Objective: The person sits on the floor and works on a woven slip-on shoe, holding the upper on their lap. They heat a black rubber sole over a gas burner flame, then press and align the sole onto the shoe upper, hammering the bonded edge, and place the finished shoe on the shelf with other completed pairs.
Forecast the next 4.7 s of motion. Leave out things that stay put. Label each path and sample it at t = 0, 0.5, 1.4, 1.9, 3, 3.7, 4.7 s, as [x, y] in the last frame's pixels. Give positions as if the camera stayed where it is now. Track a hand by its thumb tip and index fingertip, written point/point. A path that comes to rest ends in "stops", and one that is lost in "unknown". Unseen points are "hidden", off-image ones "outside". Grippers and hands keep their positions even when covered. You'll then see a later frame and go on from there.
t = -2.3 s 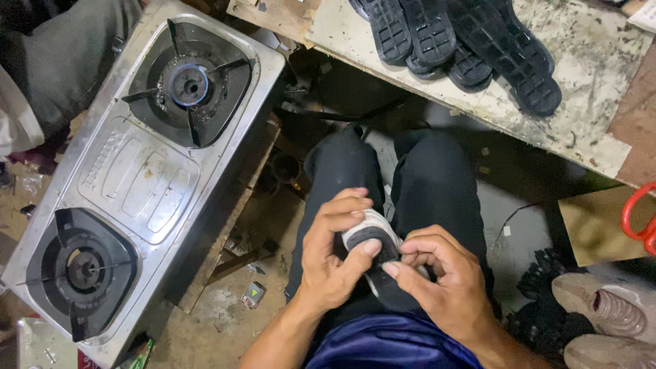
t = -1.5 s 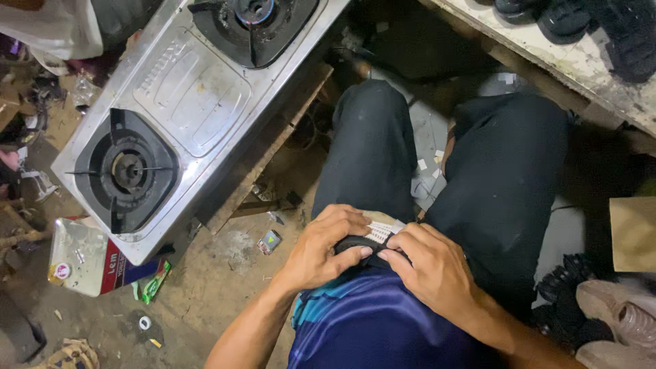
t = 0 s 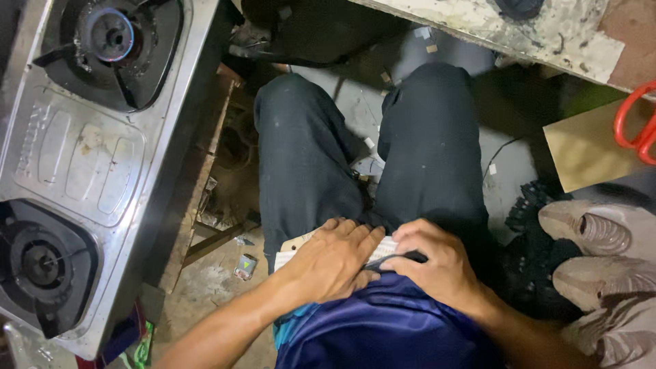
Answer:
white woven slip-on shoe with black sole: [369, 256] [367, 260] [371, 229] [365, 228] [352, 267] [363, 268] [353, 244]
left hand: [372, 280]/[377, 230] [368, 288]/[375, 240] [350, 219]/[349, 149] [358, 202]/[337, 136] [346, 289]/[344, 256] [349, 291]/[344, 265] [324, 210]/[318, 183]
right hand: [384, 266]/[398, 249] [392, 274]/[396, 249] [397, 237]/[365, 191] [375, 261]/[370, 224] [365, 288]/[367, 273] [380, 291]/[375, 262] outside

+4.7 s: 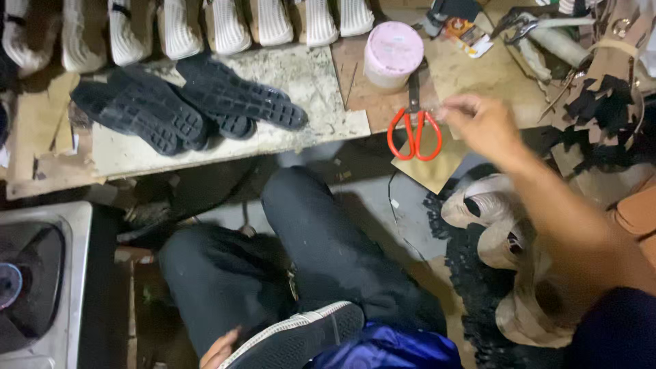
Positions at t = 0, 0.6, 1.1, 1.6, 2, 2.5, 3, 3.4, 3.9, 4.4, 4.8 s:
white woven slip-on shoe with black sole: [295, 338] [294, 314] [245, 319] [319, 335] [326, 328] [318, 318] [316, 317] [310, 320] [301, 308] [280, 299] [288, 303]
cobbler's hammer with white wrapped handle: [554, 37] [542, 31] outside [410, 262] [409, 293] [401, 281] [385, 274] [374, 258] [360, 245] [341, 234] [390, 277]
left hand: [249, 324]/[241, 303] [238, 278]/[241, 267] [201, 288]/[216, 276] [264, 276]/[265, 258] [279, 265]/[278, 249] [284, 260]/[284, 243] [292, 257]/[290, 243] [294, 256]/[287, 241] [311, 275]/[293, 240] [291, 264]/[277, 223] [313, 323]/[282, 267]
right hand: [438, 113]/[442, 103] outside outside [397, 244]/[387, 235] [376, 319]/[364, 306] [374, 303]/[363, 290] [358, 291]/[353, 276] [349, 281]/[342, 270] [339, 255]/[336, 252] [328, 248]/[316, 239] [366, 305]/[349, 278]

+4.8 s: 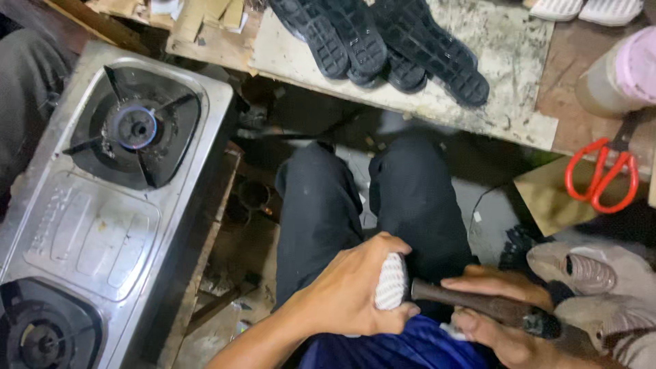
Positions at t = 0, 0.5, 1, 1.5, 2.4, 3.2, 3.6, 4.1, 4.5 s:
white woven slip-on shoe with black sole: [392, 285] outside [429, 343] [372, 255] [374, 253] [372, 255] [376, 269] [378, 262] [378, 255]
cobbler's hammer with white wrapped handle: [507, 318] [538, 354] [508, 336] [445, 367] [469, 322] [457, 261] [470, 305] [470, 283] [474, 273]
left hand: [408, 316]/[401, 248] outside/[427, 342] outside/[449, 290] [359, 249]/[403, 256] [360, 255]/[388, 252] [358, 258]/[395, 270] [373, 230]/[368, 204] [386, 227]/[376, 213] [387, 220]/[382, 205]
right hand: [454, 322]/[448, 287] outside/[459, 338] [459, 348]/[439, 298] [428, 356]/[431, 316] [415, 311]/[414, 290] [419, 253]/[413, 254] [439, 299]/[423, 288] [422, 269]/[416, 257] [437, 264]/[422, 255]

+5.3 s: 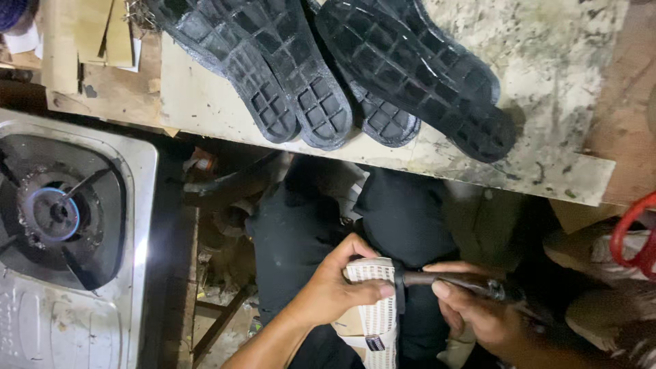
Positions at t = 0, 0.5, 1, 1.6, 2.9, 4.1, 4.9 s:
white woven slip-on shoe with black sole: [373, 313] [361, 357] outside outside [371, 277] [371, 289] [349, 265]
cobbler's hammer with white wrapped handle: [480, 299] [495, 341] outside outside [485, 336] [476, 310] [425, 324]
left hand: [388, 291]/[374, 265] outside/[354, 322] outside outside/[344, 367] [369, 305]/[381, 284] [370, 318]/[392, 303] [305, 303]/[295, 262]
right hand: [440, 284]/[426, 271] [454, 334]/[426, 301] outside/[434, 363] outside [444, 341]/[434, 324] [436, 311]/[425, 298] [416, 344]/[418, 313]

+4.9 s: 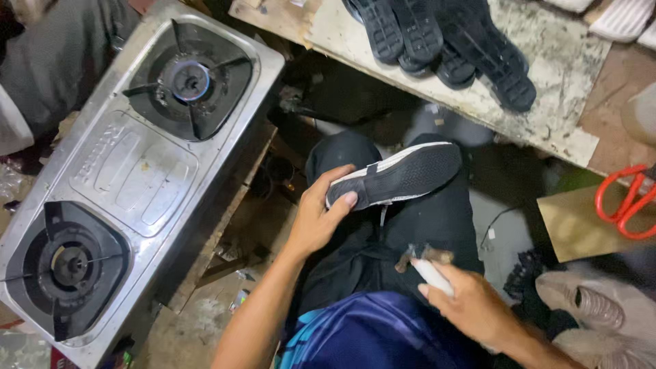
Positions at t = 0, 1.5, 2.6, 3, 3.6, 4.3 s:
white woven slip-on shoe with black sole: [395, 177] [407, 181] [416, 184] [412, 177] [384, 223] [408, 192]
cobbler's hammer with white wrapped handle: [433, 275] [445, 227] [559, 218] [521, 196] [580, 125] [609, 272]
left hand: [352, 198]/[349, 171] [371, 205]/[369, 153] [391, 219]/[395, 156] [390, 215]/[396, 147] [353, 195]/[383, 186] [393, 233]/[393, 162]
right hand: [421, 287]/[426, 268] [431, 246]/[439, 241] [494, 238]/[496, 228] [500, 220]/[504, 214] [572, 153]/[600, 132] [532, 306]/[558, 256]

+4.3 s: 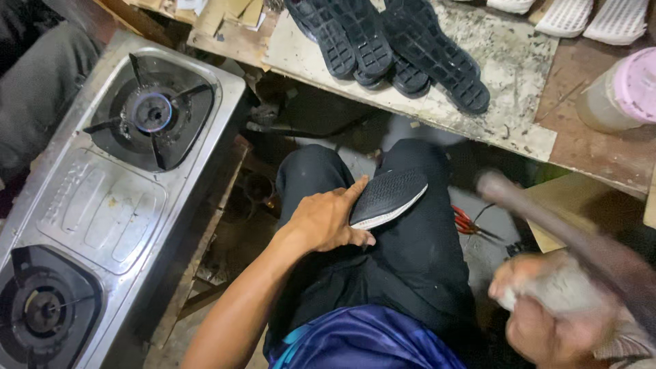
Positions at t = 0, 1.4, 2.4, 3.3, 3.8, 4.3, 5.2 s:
white woven slip-on shoe with black sole: [379, 203] [382, 235] [386, 258] outside outside outside [636, 72]
cobbler's hammer with white wrapped handle: [564, 272] [543, 120] stops
left hand: [368, 245]/[363, 174] [330, 223]/[332, 182] [319, 239]/[323, 211] [325, 174]/[328, 165] [325, 172]/[327, 164] [318, 171]/[320, 163] [309, 181]/[311, 173]
right hand: [498, 311]/[516, 259] [411, 281]/[416, 244] [427, 288]/[414, 261] outside outside unknown

